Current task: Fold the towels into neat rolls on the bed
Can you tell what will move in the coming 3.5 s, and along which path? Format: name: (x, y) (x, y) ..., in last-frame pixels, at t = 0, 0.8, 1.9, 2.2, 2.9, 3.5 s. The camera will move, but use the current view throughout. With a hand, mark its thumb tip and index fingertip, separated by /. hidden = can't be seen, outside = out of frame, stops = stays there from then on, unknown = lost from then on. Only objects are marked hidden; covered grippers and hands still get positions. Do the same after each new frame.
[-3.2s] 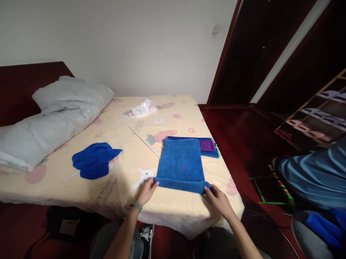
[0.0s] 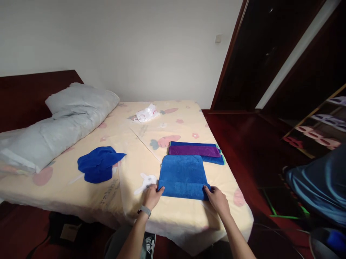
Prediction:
left hand: (163, 186)/(159, 192) (156, 197)/(164, 187) (157, 194)/(167, 183) (160, 183)/(164, 174) (164, 167)/(162, 165) (162, 169)/(160, 166)
right hand: (205, 184)/(208, 189) (208, 204)/(202, 191) (205, 198)/(200, 185) (205, 186)/(203, 180) (200, 170)/(206, 167) (201, 171)/(205, 169)

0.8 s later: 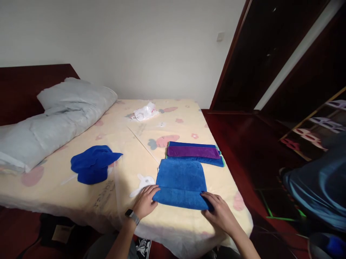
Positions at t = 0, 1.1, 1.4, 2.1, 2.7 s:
teal-blue towel: (181, 184) (181, 182) (181, 179) (182, 173) (181, 175)
left hand: (153, 201)/(162, 190) (155, 198)/(165, 186) (158, 186)/(162, 176) (162, 169)/(160, 166) (160, 171)/(158, 167)
right hand: (207, 209)/(201, 194) (205, 202)/(199, 188) (204, 189)/(203, 182) (200, 172)/(206, 169) (200, 173)/(204, 172)

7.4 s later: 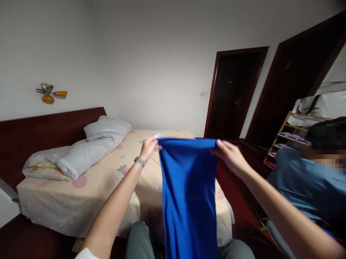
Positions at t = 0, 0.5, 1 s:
royal blue towel: (189, 198) (190, 147) (187, 204)
left hand: (159, 138)/(159, 141) (156, 156)/(160, 152) (166, 230)/(165, 237)
right hand: (219, 141)/(215, 147) (230, 165)/(224, 164) (211, 239)/(206, 239)

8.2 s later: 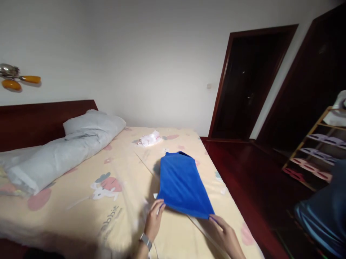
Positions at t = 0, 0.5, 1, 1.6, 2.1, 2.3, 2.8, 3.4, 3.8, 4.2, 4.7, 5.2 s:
royal blue towel: (182, 184) (182, 200) (181, 197) (182, 196) (184, 195) (183, 194) (183, 189) (182, 188) (183, 190) (182, 189) (182, 189) (182, 184)
left hand: (162, 205)/(167, 203) (163, 230)/(160, 240) (159, 224)/(160, 228) (158, 219)/(157, 225) (158, 214)/(159, 217) (164, 226)/(169, 226) (157, 223)/(160, 222) (160, 213)/(158, 216) (157, 215)/(156, 210) (167, 220)/(170, 217) (159, 223)/(169, 211) (162, 210)/(164, 206)
right hand: (213, 219)/(209, 217) (211, 244)/(207, 247) (208, 232)/(207, 234) (210, 229)/(213, 236) (213, 222)/(218, 231) (206, 231)/(205, 230) (211, 229)/(208, 226) (208, 218)/(209, 219) (212, 223)/(211, 223) (206, 222)/(203, 216) (206, 231)/(199, 217) (206, 212)/(206, 213)

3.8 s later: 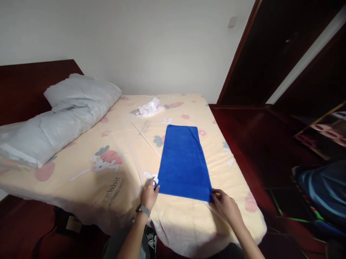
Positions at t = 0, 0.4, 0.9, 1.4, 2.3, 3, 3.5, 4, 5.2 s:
royal blue towel: (184, 163) (183, 162) (184, 161) (183, 157) (183, 155) (183, 155) (184, 161) (184, 160) (184, 154)
left hand: (157, 186)/(156, 181) (167, 191)/(170, 188) (159, 192)/(169, 182) (162, 182)/(164, 178) (161, 171)/(159, 175) (159, 168)/(159, 171) (159, 177)/(157, 178) (155, 185)/(163, 177) (161, 168)/(162, 174)
right hand: (213, 193)/(212, 191) (208, 193)/(205, 187) (207, 199)/(201, 187) (209, 184)/(208, 183) (207, 176)/(209, 174) (208, 173)/(208, 177) (211, 181)/(214, 182) (212, 194)/(205, 181) (210, 173)/(208, 174)

